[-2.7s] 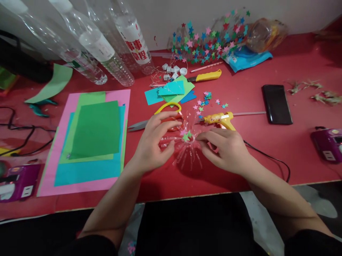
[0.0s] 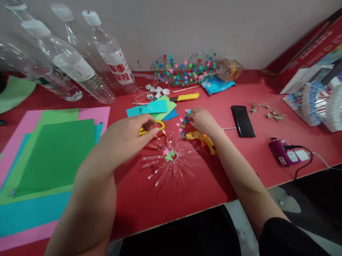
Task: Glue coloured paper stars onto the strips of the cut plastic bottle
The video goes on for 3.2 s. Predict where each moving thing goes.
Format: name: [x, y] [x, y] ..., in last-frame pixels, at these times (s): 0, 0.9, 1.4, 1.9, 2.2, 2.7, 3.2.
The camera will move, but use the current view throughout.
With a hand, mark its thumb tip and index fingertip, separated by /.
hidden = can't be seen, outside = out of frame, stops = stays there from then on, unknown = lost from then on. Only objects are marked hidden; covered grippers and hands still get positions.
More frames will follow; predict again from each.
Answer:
yellow hot glue gun: [202, 138] [202, 138] [202, 138] [202, 138] [202, 135] [213, 123] [211, 139]
blue paper star: hidden [187, 113] [174, 127] [172, 126] [165, 122] [171, 122] [176, 126]
left hand: [160, 128]/[157, 127] [164, 125]/[165, 125] [173, 130]/[171, 134] [172, 130]/[168, 131] [165, 123]/[161, 125] [171, 126]/[167, 127] [175, 129]/[173, 132]
right hand: [191, 120]/[190, 120] [188, 115]/[188, 117] [177, 128]/[178, 127] [188, 124]/[192, 130] [205, 141]/[211, 143] [209, 136]/[208, 131] [201, 146]/[197, 145]

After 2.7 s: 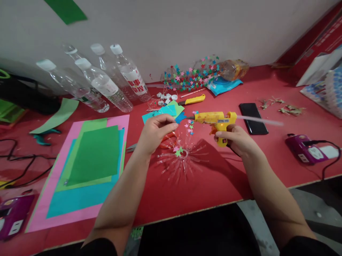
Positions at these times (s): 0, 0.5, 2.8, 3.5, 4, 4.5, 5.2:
yellow hot glue gun: [218, 121] [216, 136] [223, 130] [220, 132] [217, 133] stops
blue paper star: [178, 122] [182, 126] [185, 127] [170, 129] [176, 144] [178, 144] [187, 160]
left hand: [178, 125]/[175, 127] [182, 128]/[180, 131] [182, 129]/[183, 133] [169, 132]/[167, 134] [172, 145]/[170, 147] [176, 144]/[175, 148] [180, 156]/[181, 157]
right hand: [214, 133]/[213, 129] [206, 141]/[203, 141] [213, 133]/[208, 134] [216, 136]/[226, 144] [200, 140]/[198, 141] [190, 142]/[187, 145] [192, 159]/[191, 161]

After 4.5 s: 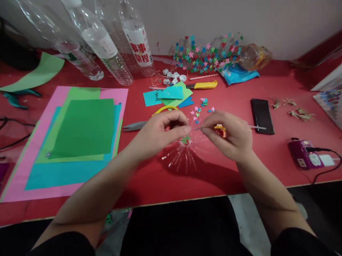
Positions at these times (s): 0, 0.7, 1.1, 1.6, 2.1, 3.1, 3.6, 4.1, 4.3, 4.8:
clear plastic bottle top cut into strips: [185, 146] [189, 145] [190, 146] [189, 145] [191, 145] [190, 146] [189, 143] [193, 145] [193, 146] [197, 148]
blue paper star: [191, 130] [195, 150] [194, 152] [193, 152] [194, 151] [191, 149] [192, 140] [194, 142] [195, 144] [198, 146]
left hand: [188, 130]/[186, 135] [187, 144]/[187, 145] [187, 146]/[191, 147] [187, 147]/[191, 148] [184, 152]/[191, 151] [187, 148]/[189, 150] [189, 143]/[188, 142] [193, 143]/[190, 145] [193, 146]/[191, 146] [197, 144]/[194, 147]
right hand: [206, 129]/[203, 133] [201, 149]/[200, 151] [200, 152]/[199, 155] [199, 152]/[199, 155] [200, 153]/[197, 154] [197, 148]/[196, 149] [204, 138]/[203, 139] [208, 134]/[206, 134] [209, 132]/[207, 132] [210, 130]/[207, 130]

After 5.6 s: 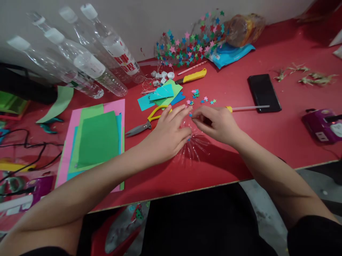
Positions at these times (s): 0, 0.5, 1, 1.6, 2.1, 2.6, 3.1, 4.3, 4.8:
clear plastic bottle top cut into strips: [190, 142] [191, 144] [190, 146] [188, 145] [188, 145] [189, 146] [187, 146] [185, 145] [184, 145]
blue paper star: [189, 140] [192, 137] [190, 136] [188, 135] [191, 136] [192, 135] [186, 133] [185, 132] [180, 133]
left hand: [189, 136]/[189, 136] [188, 136]/[189, 135] [187, 132]/[187, 131] [186, 130]/[188, 132] [184, 130]/[187, 131] [187, 134]/[192, 133] [183, 133]/[183, 133] [179, 133]/[187, 132] [173, 125]/[182, 122]
right hand: [195, 121]/[194, 121] [195, 122]/[195, 122] [197, 127]/[194, 125] [198, 135]/[196, 133] [200, 134]/[198, 133] [200, 135]/[199, 134] [201, 136]/[200, 133] [202, 135]/[195, 130] [206, 125]/[196, 121]

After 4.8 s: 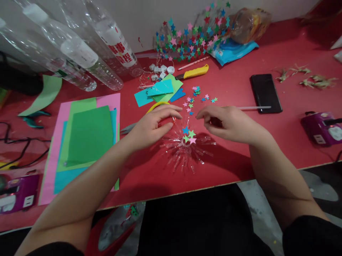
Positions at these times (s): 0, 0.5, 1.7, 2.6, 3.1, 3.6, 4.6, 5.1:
left hand: [173, 124]/[183, 121] [170, 128]/[174, 128] [155, 115]/[158, 117] [157, 119]/[162, 121] [157, 120]/[162, 122] [156, 121]/[162, 124] [152, 118]/[159, 121] [151, 117]/[157, 120]
right hand: [209, 125]/[197, 120] [201, 124]/[193, 123] [201, 106]/[196, 106] [217, 95]/[214, 95] [214, 97]/[211, 99] [216, 97]/[212, 100] [201, 97]/[195, 95] [197, 97]/[196, 99]

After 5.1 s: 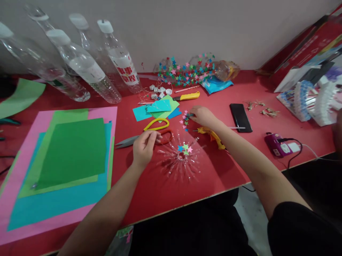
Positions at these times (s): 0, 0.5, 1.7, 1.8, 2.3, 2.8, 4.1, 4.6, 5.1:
yellow hot glue gun: [211, 133] [211, 133] [211, 133] [211, 133] [211, 133] [211, 133] [210, 118] [208, 126] [208, 126]
turquoise paper star: hidden [193, 113] [181, 117] [181, 117] [184, 121] [189, 122] [180, 118] stops
left hand: [155, 133]/[159, 136] [161, 125]/[165, 129] [180, 120]/[180, 120] [181, 118]/[179, 121] [184, 121]/[184, 124] [190, 126]/[188, 126] [179, 121]/[177, 123] stops
right hand: [191, 117]/[190, 118] [195, 113]/[188, 111] [182, 117]/[184, 119] [184, 115]/[183, 119] [187, 118]/[189, 122] [191, 118]/[192, 123] [203, 129]/[201, 126] [202, 131]/[197, 130] [202, 131]/[196, 129]

